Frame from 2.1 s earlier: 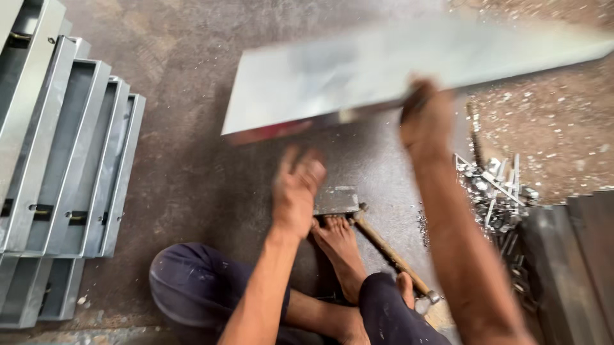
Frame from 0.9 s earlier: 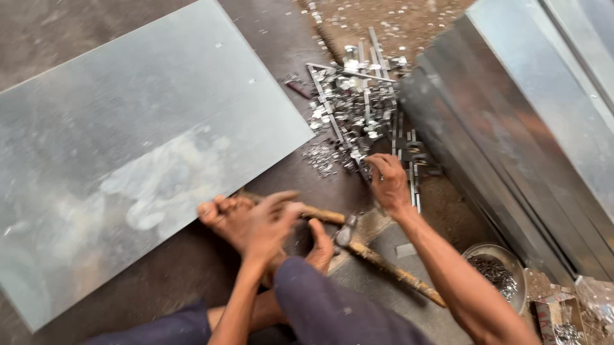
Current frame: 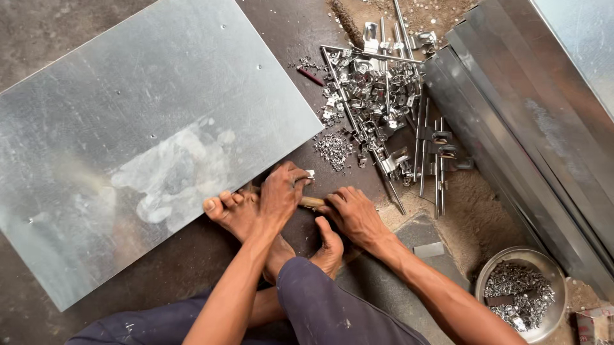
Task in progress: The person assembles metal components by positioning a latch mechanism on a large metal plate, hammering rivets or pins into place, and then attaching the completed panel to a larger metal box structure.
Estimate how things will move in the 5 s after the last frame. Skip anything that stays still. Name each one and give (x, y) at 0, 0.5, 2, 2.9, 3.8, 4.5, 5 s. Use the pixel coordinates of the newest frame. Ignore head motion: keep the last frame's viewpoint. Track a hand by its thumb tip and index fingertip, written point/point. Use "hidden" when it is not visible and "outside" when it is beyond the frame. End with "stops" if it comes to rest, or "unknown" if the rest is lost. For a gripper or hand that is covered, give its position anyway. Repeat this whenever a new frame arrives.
wooden-handled ball-peen hammer: (307, 202) (307, 202) (339, 208) (336, 239) stops
hammer with worn yellowish handle: (369, 245) (404, 278) (420, 318) stops
steel latch bolt with hasp: (388, 172) (388, 172) (388, 172) (375, 174) (223, 144) (226, 226) (222, 264)
small steel bolt guide bracket: (308, 175) (295, 173) (300, 175) (288, 198) (162, 214) (225, 221) (219, 281)
small steel bolt guide bracket: hidden hidden hidden hidden (133, 192) (133, 192) (146, 205)
left hand: (306, 178)/(306, 174) (292, 178)/(293, 171) (298, 180)/(294, 171) (294, 195)/(300, 184) (120, 221)/(124, 208) (144, 197)/(136, 184) (136, 208)/(124, 186)
right hand: (324, 210)/(329, 197) (408, 297)/(409, 274) (352, 231)/(355, 231) (394, 172)/(380, 145) (202, 183)/(206, 178) (213, 217)/(224, 233) (207, 253)/(225, 268)

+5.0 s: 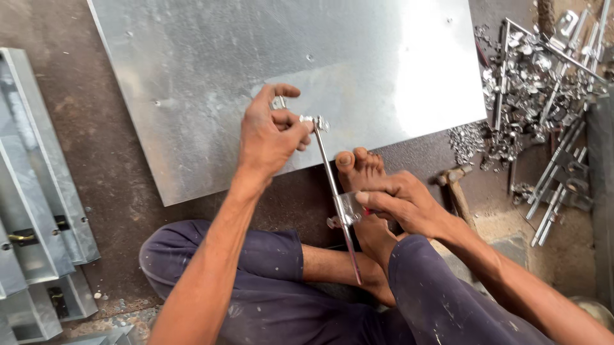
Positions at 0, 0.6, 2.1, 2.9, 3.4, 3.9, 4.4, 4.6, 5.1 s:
steel latch bolt with hasp: (341, 206) (363, 119) (309, 130) (308, 134) (305, 133) (303, 132) stops
small steel bolt guide bracket: (338, 221) (336, 130) (317, 145) (307, 147) stops
small steel bolt guide bracket: (315, 124) (366, 101) (306, 118) (297, 70) (291, 70) (286, 71) stops
small steel latch staple: (279, 102) (301, 124) (338, 130) stops
dark red marker pen: (482, 56) (482, 56) (482, 56) (482, 56) (414, 95) (329, 144) (319, 149) (318, 148) (298, 155)
left hand: (307, 124)/(298, 95) (297, 123)/(295, 116) (305, 157)/(302, 146) (300, 74)/(272, 54) (309, 139)/(287, 53) (305, 138)/(286, 58) (303, 138)/(286, 59) stops
right hand: (362, 195)/(371, 216) (384, 145)/(363, 136) (340, 141)/(326, 122) (407, 79)/(403, 78) (483, 39)/(499, 13) (324, 150)/(319, 138) (315, 159)/(310, 144) (313, 153)/(308, 141) (295, 165)/(287, 152)

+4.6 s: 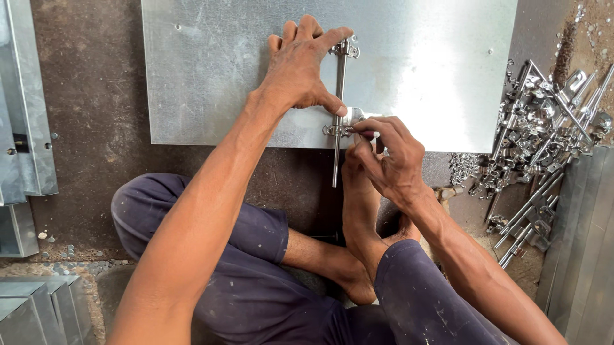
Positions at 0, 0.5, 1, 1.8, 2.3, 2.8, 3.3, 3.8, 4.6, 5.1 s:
steel latch bolt with hasp: (340, 113) (339, 111) (342, 116) (343, 117) (343, 118) (336, 112) (340, 112) (340, 112) (341, 116) (291, 173)
small steel bolt guide bracket: (345, 48) (343, 48) (349, 50) (347, 52) (348, 49) (344, 46) (344, 46) (344, 46) (346, 51) (333, 179)
small steel latch staple: (371, 124) (371, 124) (371, 124) (371, 124) (371, 124) (371, 124) (368, 120) (367, 122) (366, 125) (385, 139)
dark red marker pen: (366, 133) (342, 135) (375, 43) (354, 50) (408, 103) (346, 133) (387, 133) (391, 129) (405, 173) (407, 168)
left hand: (341, 118)/(349, 34) (339, 115)/(346, 34) (342, 123)/(349, 37) (346, 121)/(345, 29) (347, 118)/(336, 56) (328, 87)/(328, 79) (362, 134)/(369, 110) (362, 135)/(363, 116) (341, 99)/(340, 51) (305, 191)/(326, 181)
right hand: (356, 137)/(357, 124) (335, 144)/(332, 129) (371, 45)/(370, 40) (352, 57)/(351, 46) (413, 103)/(408, 108) (362, 149)/(352, 138) (381, 137)/(385, 126) (385, 133)/(387, 121) (400, 184)/(413, 179) (394, 149)/(399, 141)

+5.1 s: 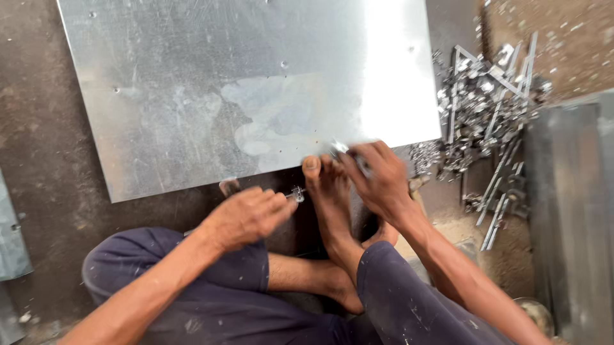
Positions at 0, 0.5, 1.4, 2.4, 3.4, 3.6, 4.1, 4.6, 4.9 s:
wooden-handled ball-peen hammer: (418, 196) (418, 196) (418, 196) (427, 218) (382, 210) (374, 202) (403, 201) (358, 206) (354, 203)
steel latch bolt with hasp: (251, 197) (198, 221) stops
small steel latch staple: (339, 149) (377, 155) (377, 155) hidden hidden hidden hidden hidden hidden
round-headed steel punch: hidden hidden hidden (290, 224) (288, 143) (287, 143) (287, 141) (292, 152) (290, 154)
left hand: (274, 212)/(292, 199) (200, 173)/(221, 178) (228, 171)/(231, 167) (284, 231)/(282, 228) (293, 152)/(289, 144) (290, 152)/(289, 141) (289, 148)/(291, 141) (287, 151)/(289, 148) (284, 154)/(290, 147)
right hand: (346, 156)/(349, 149) (399, 157)/(405, 152) (420, 132)/(419, 139) (426, 242)/(439, 236) (405, 247)/(404, 225) (400, 238)/(400, 215) (416, 240)/(412, 210) (403, 241)/(393, 219) (397, 237)/(397, 237)

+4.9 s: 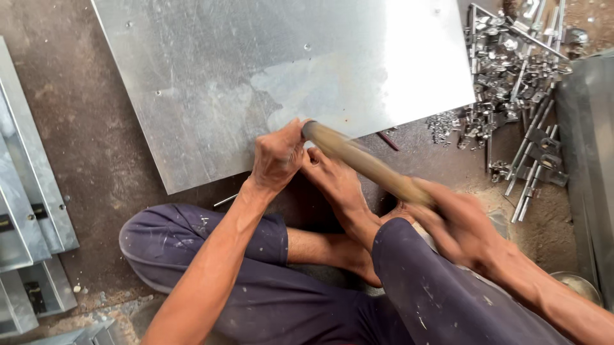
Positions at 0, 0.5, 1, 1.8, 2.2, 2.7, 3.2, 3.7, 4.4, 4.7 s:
wooden-handled ball-peen hammer: (376, 171) (408, 167) (410, 156) (440, 160) (445, 147) (441, 149) (460, 176) (425, 134) (353, 112) (385, 102)
round-headed steel punch: (308, 130) (326, 120) (324, 114) (346, 93) (341, 88) (346, 105) (349, 110) (120, 114) (250, 59) (303, 62)
left hand: (302, 130)/(307, 123) (325, 128)/(327, 117) (328, 120)/(328, 114) (345, 105)/(348, 96) (346, 97)/(348, 90) (342, 114)/(349, 104) (348, 118)/(351, 112) (138, 120)/(138, 123) (263, 64)/(267, 58) (306, 75)/(307, 63)
right hand: (422, 205)/(422, 206) (434, 211)/(433, 182) (441, 197)/(434, 183) (457, 205)/(455, 181) (456, 187)/(450, 171) (461, 197)/(459, 174) (452, 201)/(442, 187) (437, 178)/(432, 168) (378, 146)/(378, 144) (409, 145)/(403, 146)

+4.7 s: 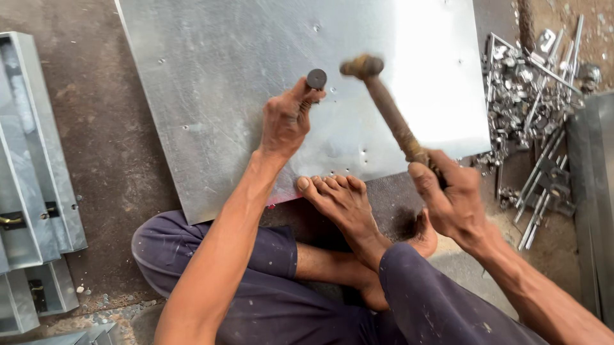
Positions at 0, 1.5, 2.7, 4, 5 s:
wooden-handled ball-peen hammer: (395, 123) (398, 122) (440, 226) stops
small steel bolt guide bracket: hidden hidden (268, 208) (204, 223) (325, 184)
round-headed steel punch: (316, 80) (330, 75) hidden hidden hidden
left hand: (318, 93)/(319, 82) (336, 82)/(333, 74) (291, 208)/(270, 185) (200, 226)/(198, 205) (323, 205)/(324, 189)
right hand: (418, 167)/(411, 167) (417, 169)/(419, 172) (476, 163)/(473, 147) (457, 140)/(459, 138) (339, 205)/(335, 197)

